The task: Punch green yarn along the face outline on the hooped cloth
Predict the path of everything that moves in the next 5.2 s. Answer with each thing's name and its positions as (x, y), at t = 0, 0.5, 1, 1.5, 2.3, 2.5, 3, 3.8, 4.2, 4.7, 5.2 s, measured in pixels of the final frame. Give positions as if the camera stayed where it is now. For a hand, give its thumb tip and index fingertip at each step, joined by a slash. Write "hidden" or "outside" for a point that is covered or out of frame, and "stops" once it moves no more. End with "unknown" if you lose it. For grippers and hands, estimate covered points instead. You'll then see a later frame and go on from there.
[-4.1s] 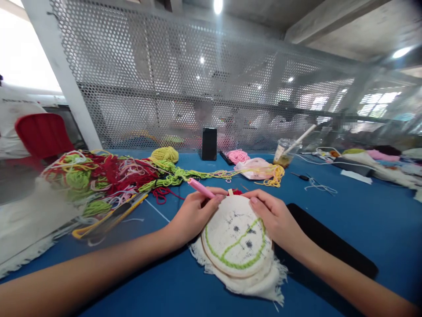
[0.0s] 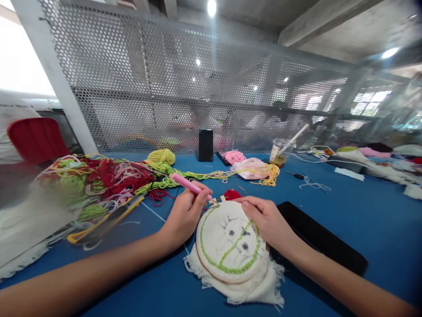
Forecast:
pink punch needle: (191, 186) (210, 197) (191, 187) (210, 198) (194, 188) (203, 199) (198, 186) (200, 190) (195, 190) (193, 190) (201, 193)
embroidery hoop with white cloth: (229, 241) (228, 245) (228, 243) (227, 247) (227, 244) (227, 245) (223, 234) (230, 232) (234, 234) stops
left hand: (206, 191)/(211, 196) (221, 206)/(221, 211) (206, 192)/(211, 196) (220, 205)/(222, 210) (210, 194)/(214, 199) (217, 204)/(219, 210) (213, 195)/(215, 201) (213, 197)/(216, 201) (210, 194)/(213, 199) (208, 194)/(212, 198) (216, 200)/(219, 205)
right hand: (243, 203)/(230, 203) (242, 205)/(229, 205) (241, 204)/(228, 203) (242, 206)/(228, 207) (240, 205)/(228, 204) (241, 205)/(229, 207) (248, 190)/(240, 189) (245, 198)/(236, 199) (246, 198)/(239, 202) (246, 200)/(240, 205) (248, 198)/(242, 204)

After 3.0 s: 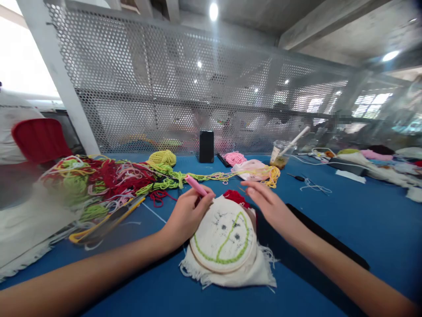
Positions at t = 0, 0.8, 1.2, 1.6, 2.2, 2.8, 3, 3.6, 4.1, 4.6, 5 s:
pink punch needle: (198, 188) (200, 191) (196, 191) (193, 191) (201, 194) (192, 187) (192, 188) (207, 203) (191, 187) (194, 189) (209, 198)
embroidery hoop with white cloth: (223, 235) (230, 233) (234, 235) (234, 235) (233, 236) (233, 237) (235, 238) (234, 239) (233, 239) (233, 239) (230, 241)
left hand: (213, 196)/(215, 202) (214, 198)/(216, 202) (210, 195)/(213, 201) (209, 195)/(212, 199) (217, 201)/(220, 206) (208, 192)/(211, 197) (208, 193)/(212, 198) (222, 207)/(226, 210) (207, 192)/(211, 196) (210, 194)/(214, 198) (221, 205)/(224, 210)
right hand: (248, 191)/(240, 191) (245, 200)/(236, 201) (246, 200)/(239, 204) (247, 201)/(240, 206) (248, 200)/(242, 206) (247, 200)/(241, 206) (247, 201)/(243, 208) (248, 199)/(242, 205) (246, 202)/(240, 207) stops

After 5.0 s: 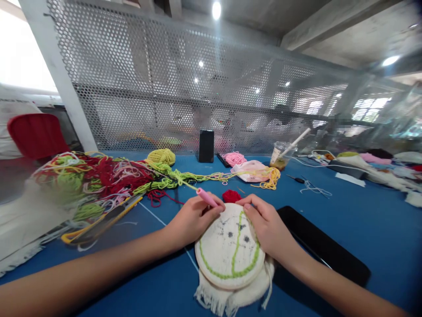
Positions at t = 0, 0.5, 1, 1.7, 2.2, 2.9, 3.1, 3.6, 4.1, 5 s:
pink punch needle: (208, 199) (193, 187) (194, 188) (204, 190) (196, 180) (195, 186) (200, 189) (202, 188) (198, 186) (201, 187)
embroidery hoop with white cloth: (230, 244) (229, 243) (230, 243) (229, 245) (225, 235) (230, 238) (230, 238) (228, 240) stops
left hand: (221, 206)/(224, 211) (210, 194)/(214, 199) (211, 194)/(214, 199) (221, 203)/(223, 209) (210, 188)/(212, 188) (210, 191)/(211, 194) (214, 196)/(216, 199) (217, 195)/(219, 202) (213, 191)/(214, 195) (215, 194)/(219, 201)
right hand: (246, 203)/(239, 210) (244, 204)/(238, 212) (244, 205)/(237, 212) (244, 203)/(236, 211) (238, 197)/(232, 205) (242, 200)/(234, 208) (241, 200)/(235, 208) (240, 200)/(235, 202) (241, 201)/(234, 202) (239, 202)/(239, 206)

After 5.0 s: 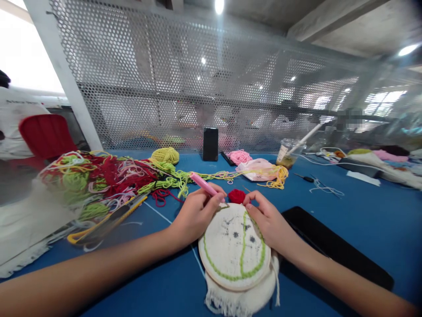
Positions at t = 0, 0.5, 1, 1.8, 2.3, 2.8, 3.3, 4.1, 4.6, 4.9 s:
pink punch needle: (206, 187) (203, 188) (217, 195) (206, 185) (208, 184) (201, 184) (204, 186) (202, 183) (206, 187) (219, 199)
embroidery hoop with white cloth: (234, 246) (234, 245) (232, 245) (237, 236) (239, 239) (241, 240) (242, 241) (239, 244) stops
left hand: (222, 195)/(226, 202) (220, 195)/(224, 200) (230, 203)/(233, 209) (220, 193)/(221, 199) (222, 195)/(223, 201) (218, 191)/(218, 195) (220, 194)/(221, 198) (218, 190)/(220, 195) (222, 195)/(225, 200) (231, 207)/(236, 210)

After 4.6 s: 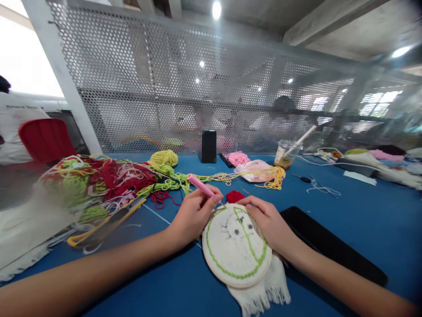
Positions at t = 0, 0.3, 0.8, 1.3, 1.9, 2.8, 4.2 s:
pink punch needle: (204, 188) (216, 200) (199, 186) (203, 189) (207, 190) (206, 192) (215, 200)
embroidery hoop with white cloth: (237, 245) (236, 246) (236, 245) (236, 246) (232, 245) (233, 247) (231, 253)
left hand: (219, 196)/(222, 201) (228, 208)/(232, 210) (216, 192)/(219, 196) (218, 196)/(222, 201) (223, 198)/(227, 204) (223, 200)/(226, 205) (230, 206)/(233, 211)

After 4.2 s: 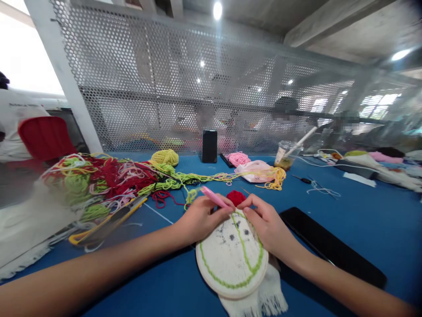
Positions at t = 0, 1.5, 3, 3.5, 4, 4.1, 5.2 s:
pink punch needle: (216, 199) (206, 188) (211, 186) (208, 185) (211, 186) (211, 186) (201, 188)
embroidery hoop with white cloth: (232, 252) (233, 251) (231, 245) (239, 235) (240, 240) (241, 242) (247, 248)
left hand: (231, 205)/(234, 211) (224, 196)/(226, 203) (222, 193)/(226, 205) (219, 192)/(223, 208) (220, 192)/(222, 204) (220, 192)/(222, 205) (219, 193)/(213, 197)
right hand: (245, 206)/(242, 213) (244, 207)/(242, 213) (246, 213)/(242, 219) (249, 197)/(241, 201) (246, 201)/(240, 206) (246, 200)/(241, 206) (249, 204)/(245, 209)

